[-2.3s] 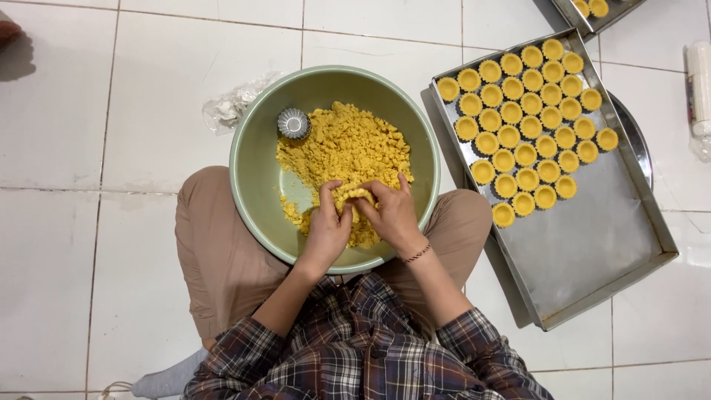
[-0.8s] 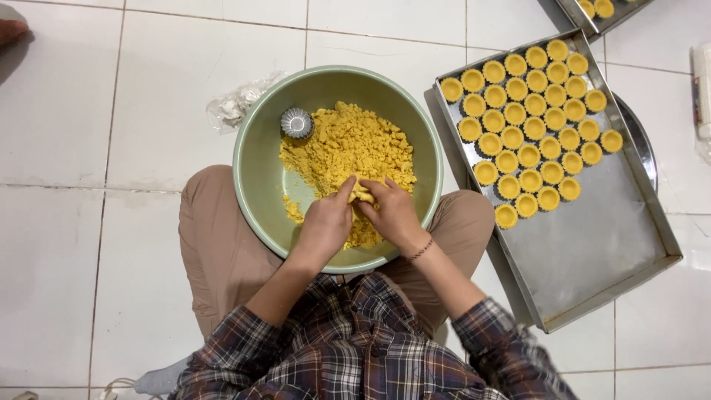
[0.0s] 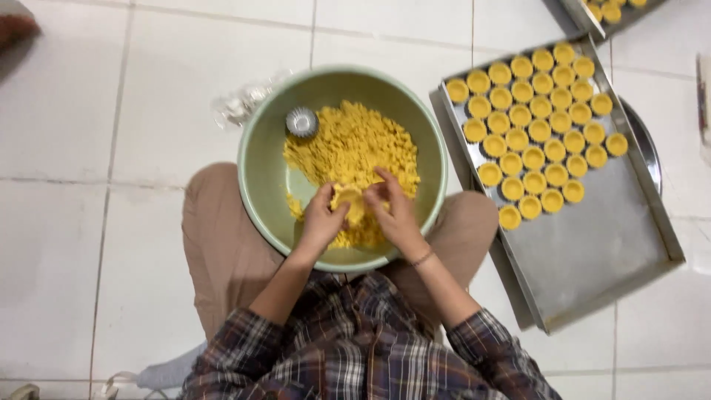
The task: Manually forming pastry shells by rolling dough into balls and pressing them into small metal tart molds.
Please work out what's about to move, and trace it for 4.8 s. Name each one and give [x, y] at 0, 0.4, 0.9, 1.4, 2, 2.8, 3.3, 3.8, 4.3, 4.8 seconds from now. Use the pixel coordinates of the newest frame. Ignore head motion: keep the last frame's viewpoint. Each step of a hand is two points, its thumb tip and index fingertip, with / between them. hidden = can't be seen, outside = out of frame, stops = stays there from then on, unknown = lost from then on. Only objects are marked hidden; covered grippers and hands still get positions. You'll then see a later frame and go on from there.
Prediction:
fluted metal tart mold lined with yellow dough: [350, 204] [354, 208] [351, 212] [349, 214] [348, 216] [355, 216] [359, 232] [359, 234] [358, 235] [357, 220]
left hand: [347, 208]/[338, 191] [360, 212]/[347, 172] [352, 213]/[356, 193] [353, 218]/[354, 199] [353, 223]/[360, 206] [354, 217]/[355, 187] [354, 229]/[365, 194] [352, 235]/[360, 191] [354, 238]/[360, 198] [351, 222]/[356, 189]
right hand: [371, 198]/[377, 171] [365, 205]/[372, 172] [360, 212]/[357, 177] [362, 195]/[360, 167] [349, 221]/[352, 185] [353, 217]/[352, 198] [354, 221]/[360, 216] [355, 224]/[360, 219] [355, 227]/[360, 220] [358, 217]/[364, 211]

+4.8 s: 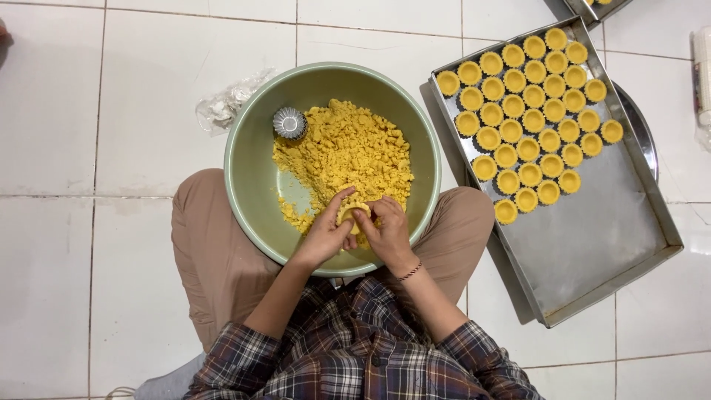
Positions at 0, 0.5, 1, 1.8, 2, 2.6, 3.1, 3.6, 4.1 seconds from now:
fluted metal tart mold lined with yellow dough: [353, 218] [351, 227] [352, 223] [355, 224] [356, 225] [358, 224] [355, 214] [345, 216] [340, 213]
left hand: [347, 220]/[351, 187] [348, 222]/[347, 176] [348, 225]/[347, 172] [347, 228]/[347, 172] [347, 229]/[349, 171] [346, 228]/[349, 177] [352, 215]/[358, 192] [348, 218]/[353, 209] [344, 213]/[352, 196]
right hand: [354, 214]/[360, 209] [353, 214]/[354, 206] [356, 215]/[358, 211] [357, 215]/[355, 207] [356, 218]/[355, 209] [365, 234]/[354, 200] [360, 206]/[361, 192] [350, 239]/[331, 205] [328, 223]/[328, 192]

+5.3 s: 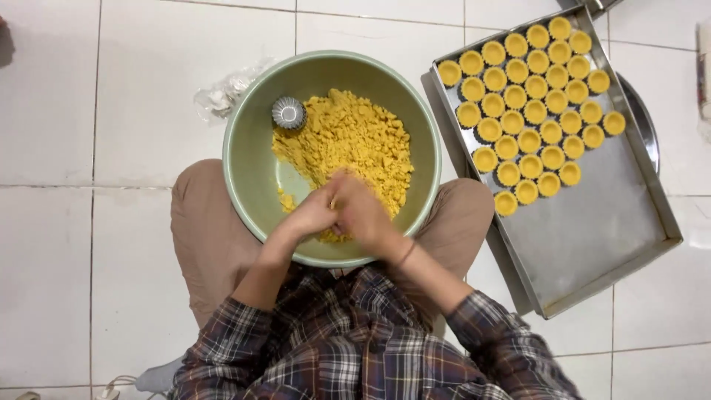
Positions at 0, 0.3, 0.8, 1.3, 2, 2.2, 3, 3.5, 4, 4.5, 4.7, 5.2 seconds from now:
fluted metal tart mold lined with yellow dough: [341, 207] [348, 205] [349, 206] [350, 213] [343, 199] [343, 196] [349, 195] [344, 210] [355, 184] [356, 177] [346, 180] [355, 177]
left hand: [351, 207]/[357, 189] [353, 208]/[354, 189] [350, 214]/[359, 193] [355, 214]/[358, 197] [358, 206]/[365, 190] [350, 200]/[359, 186] [348, 186]/[356, 175] [349, 202]/[359, 181] [350, 199]/[348, 163] [326, 157]/[355, 142] [332, 164]/[354, 153] [321, 155]/[352, 135]
right hand: [336, 225]/[337, 207] [342, 216]/[337, 187] [344, 220]/[345, 176] [332, 219]/[320, 211] [336, 242]/[321, 203] [349, 206]/[340, 173] [396, 159]/[393, 138] [328, 213]/[322, 179] [355, 186]/[358, 157] [358, 154]/[348, 125] [344, 176]/[323, 140] [353, 204]/[349, 136]

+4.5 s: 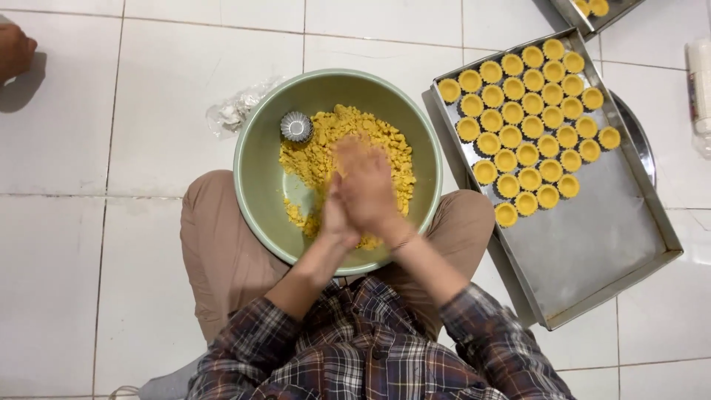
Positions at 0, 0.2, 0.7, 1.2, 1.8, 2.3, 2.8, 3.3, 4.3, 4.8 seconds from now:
fluted metal tart mold lined with yellow dough: [354, 191] [345, 194] [353, 190] [347, 188] [358, 199] [358, 189] [363, 184] [366, 179] [376, 195] [376, 196]
left hand: [325, 172]/[353, 158] [331, 179]/[352, 168] [321, 171]/[350, 151] [329, 166]/[355, 158] [330, 173]/[357, 155] [322, 168]/[355, 147] [331, 164]/[358, 151] [349, 171]/[372, 166] [366, 174]/[379, 148] [370, 204]/[372, 147]
right hand: [356, 168]/[346, 141] [343, 189]/[323, 156] [352, 216]/[347, 151] [340, 185]/[333, 133] [355, 180]/[363, 123] [356, 210]/[359, 149] [359, 210]/[356, 146] [359, 174]/[343, 175] [375, 184]/[372, 173] [379, 190]/[381, 184]

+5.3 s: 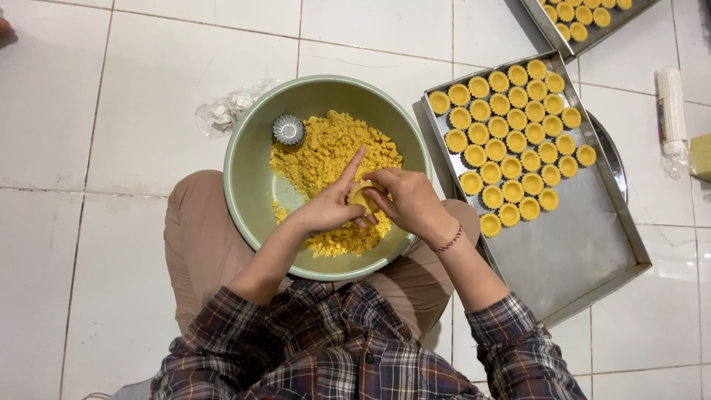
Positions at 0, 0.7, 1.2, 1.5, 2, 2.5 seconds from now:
fluted metal tart mold lined with yellow dough: [363, 199] [357, 194] [354, 185] [354, 188] [531, 206] [541, 195]
left hand: [359, 208]/[362, 145] [339, 167]/[365, 163] [330, 164]/[357, 144] [325, 167]/[354, 150] [351, 162]/[365, 159] [321, 181]/[329, 176]
right hand: [371, 193]/[369, 182] [363, 174]/[349, 145] [403, 156]/[395, 133] [353, 190]/[358, 167] [533, 209]/[541, 206] [545, 199]/[551, 199]

